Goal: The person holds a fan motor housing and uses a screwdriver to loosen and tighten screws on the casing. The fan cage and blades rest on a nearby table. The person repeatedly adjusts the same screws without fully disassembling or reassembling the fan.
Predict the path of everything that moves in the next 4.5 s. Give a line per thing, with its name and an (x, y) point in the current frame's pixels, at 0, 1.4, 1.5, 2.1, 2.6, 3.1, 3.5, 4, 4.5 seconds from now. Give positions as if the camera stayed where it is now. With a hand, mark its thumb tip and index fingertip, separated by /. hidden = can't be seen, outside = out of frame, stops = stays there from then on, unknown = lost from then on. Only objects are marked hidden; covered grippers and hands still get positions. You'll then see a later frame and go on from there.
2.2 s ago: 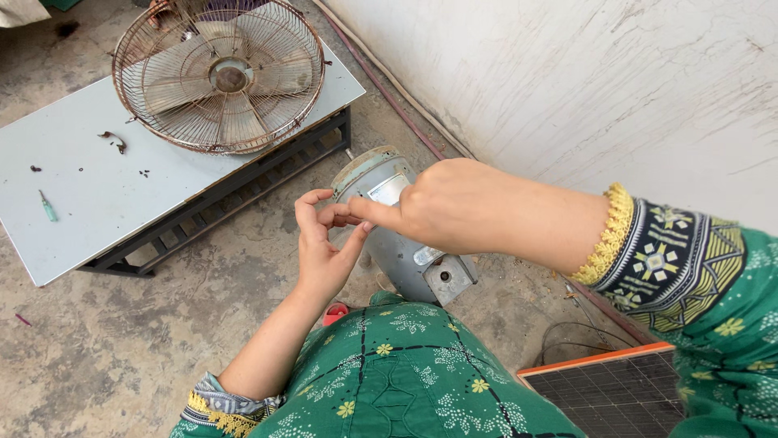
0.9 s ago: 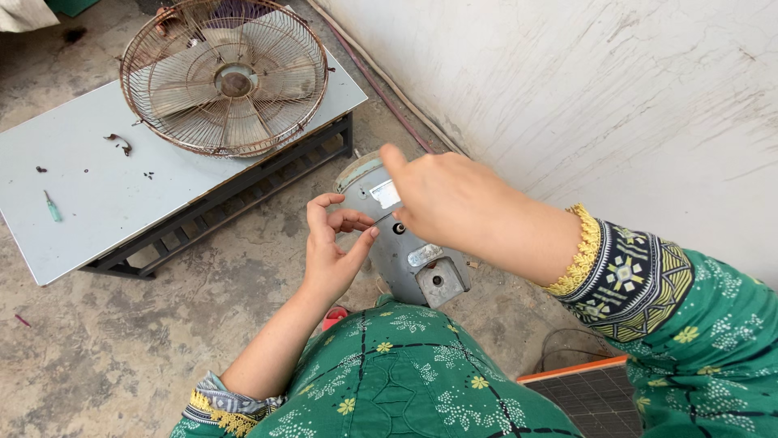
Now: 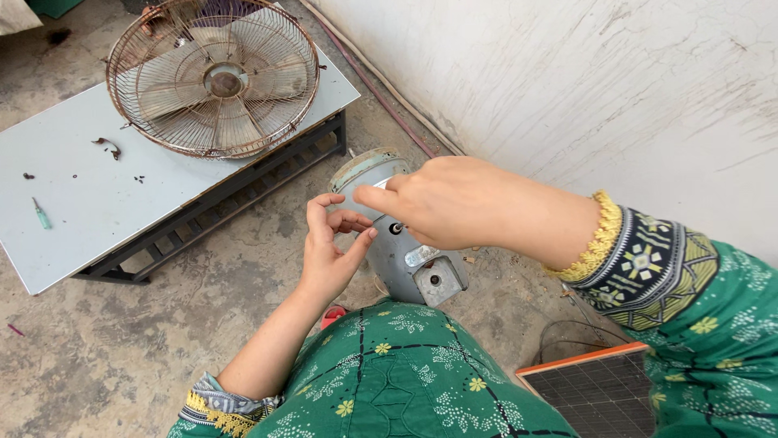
red-handled screwdriver: (406, 224) (430, 217) (428, 216) (414, 220) (403, 225) (420, 209) (426, 229) (419, 230) (425, 207)
left hand: (372, 232)/(341, 200) (386, 253)/(355, 200) (386, 253)/(357, 200) (387, 252)/(360, 204) (390, 252)/(374, 212) (393, 253)/(381, 218) (394, 252)/(381, 217) (393, 254)/(380, 222) (390, 252)/(371, 208)
right hand: (413, 218)/(376, 195) (436, 228)/(399, 184) (434, 228)/(395, 184) (419, 226)/(389, 190) (410, 207)/(396, 160) (398, 216)/(390, 153) (399, 226)/(381, 201) (421, 180)/(417, 170) (405, 204)/(386, 161)

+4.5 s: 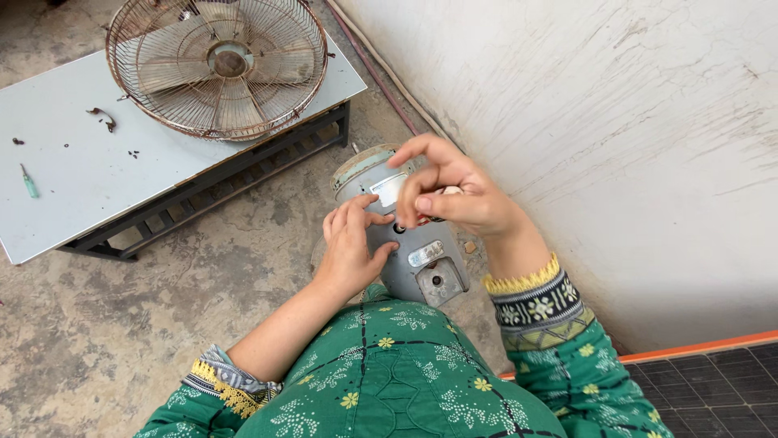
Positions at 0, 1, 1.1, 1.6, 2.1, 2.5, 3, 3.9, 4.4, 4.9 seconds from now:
red-handled screwdriver: (438, 204) (431, 220) (427, 217) (423, 203) (436, 223) (428, 225) (411, 230) (433, 217) stops
right hand: (417, 200)/(400, 155) (420, 188)/(455, 171) (418, 204)/(442, 162) (407, 214)/(384, 147) (423, 199)/(450, 183) (435, 228)/(407, 183) (423, 204)/(381, 156) (425, 223)/(428, 107) (458, 164)/(469, 142) (424, 184)/(456, 163)

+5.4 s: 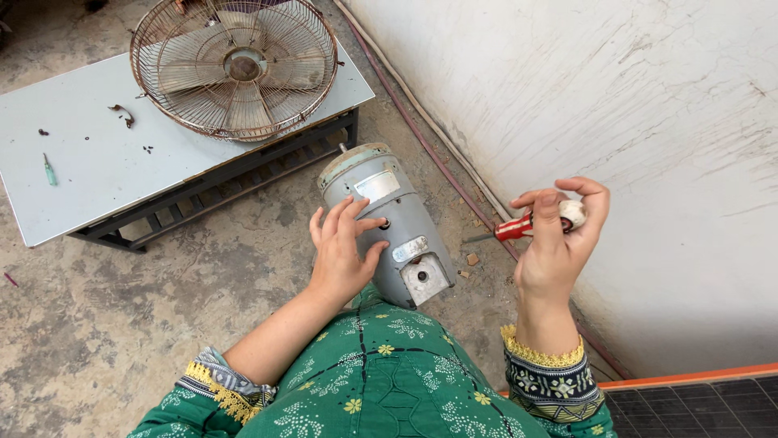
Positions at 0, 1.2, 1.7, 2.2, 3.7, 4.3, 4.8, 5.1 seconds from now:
red-handled screwdriver: (520, 226) (442, 179) (264, 209) (157, 180) (154, 126) (179, 150) (209, 174) (211, 175)
left hand: (381, 243)/(366, 205) (301, 270)/(263, 240) (159, 292)/(99, 267) (70, 297)/outside outside (59, 136)/(30, 115) (78, 156)/(50, 133) (78, 161)/(51, 138)
right hand: (552, 196)/(561, 189) (483, 180)/(481, 169) (289, 211)/(279, 214) (176, 183)/(180, 184) (144, 133)/(153, 122) (172, 154)/(181, 136) (209, 179)/(211, 161) (211, 180)/(214, 163)

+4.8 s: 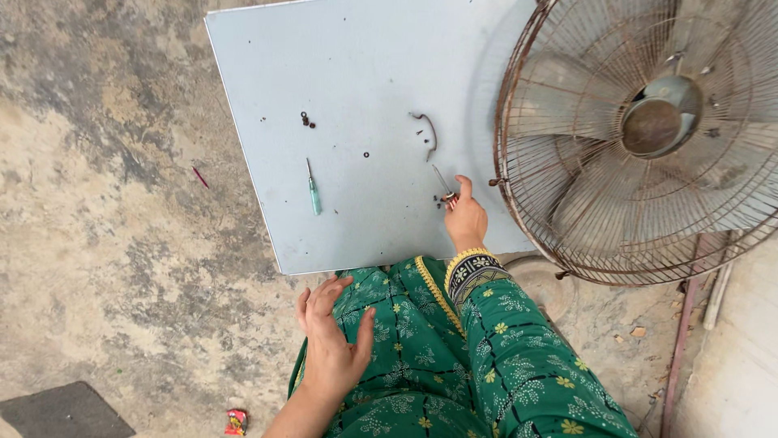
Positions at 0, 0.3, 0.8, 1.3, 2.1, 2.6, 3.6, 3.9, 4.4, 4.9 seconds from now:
red-handled screwdriver: (450, 197) (450, 196) (458, 228) (565, 350) outside outside outside outside outside outside
small dark screw: hidden (442, 208) (436, 228) (497, 329) outside outside outside outside outside outside
left hand: (368, 311)/(339, 286) (362, 308)/(334, 279) (364, 323)/(337, 296) (341, 401)/(293, 380) outside outside outside outside outside outside
right hand: (448, 205)/(459, 175) (447, 202)/(460, 175) (439, 231)/(462, 204) (502, 342)/(574, 304) outside outside outside outside outside outside

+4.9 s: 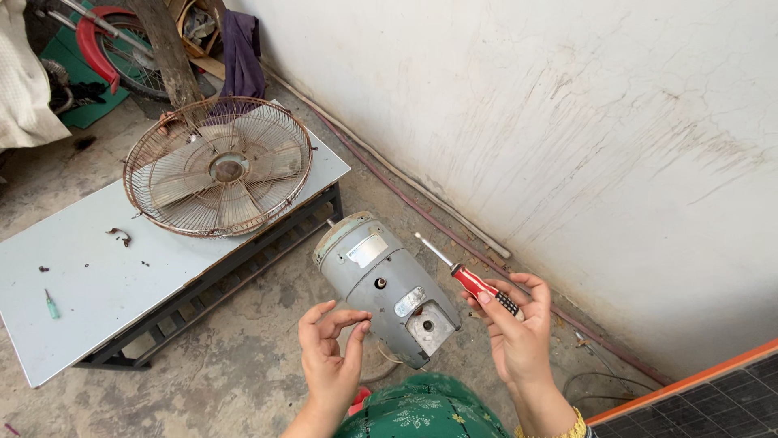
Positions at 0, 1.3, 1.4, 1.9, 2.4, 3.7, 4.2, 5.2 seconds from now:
red-handled screwdriver: (470, 281) (443, 239) (441, 239) (438, 250) (440, 258) (395, 251) (392, 251) (384, 245)
small dark screw: (370, 318) (362, 289) (363, 290) hidden hidden (362, 280) stops
left hand: (363, 327)/(332, 304) (355, 303)/(329, 289) (357, 303)/(334, 284) (349, 296)/(332, 268) (340, 296)/(331, 263) (359, 286)/(305, 274) (359, 287)/(306, 275) (370, 296)/(310, 275)
right hand: (489, 296)/(512, 275) (462, 238)/(464, 219) (461, 239)/(463, 220) (457, 249)/(460, 230) (458, 261)/(463, 240) (397, 257)/(394, 209) (390, 258)/(388, 207) (371, 259)/(359, 218)

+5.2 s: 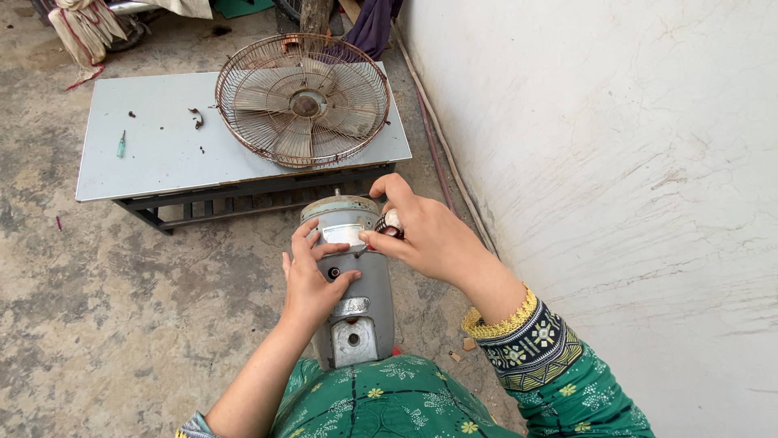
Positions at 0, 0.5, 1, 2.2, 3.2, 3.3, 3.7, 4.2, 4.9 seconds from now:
right hand: (365, 236)/(378, 193) (364, 237)/(364, 197) (359, 242)/(361, 190) (372, 239)/(366, 193) (367, 240)/(375, 201) (367, 233)/(379, 201) (362, 237)/(365, 204) (367, 255)/(366, 207) (365, 250)/(371, 198)

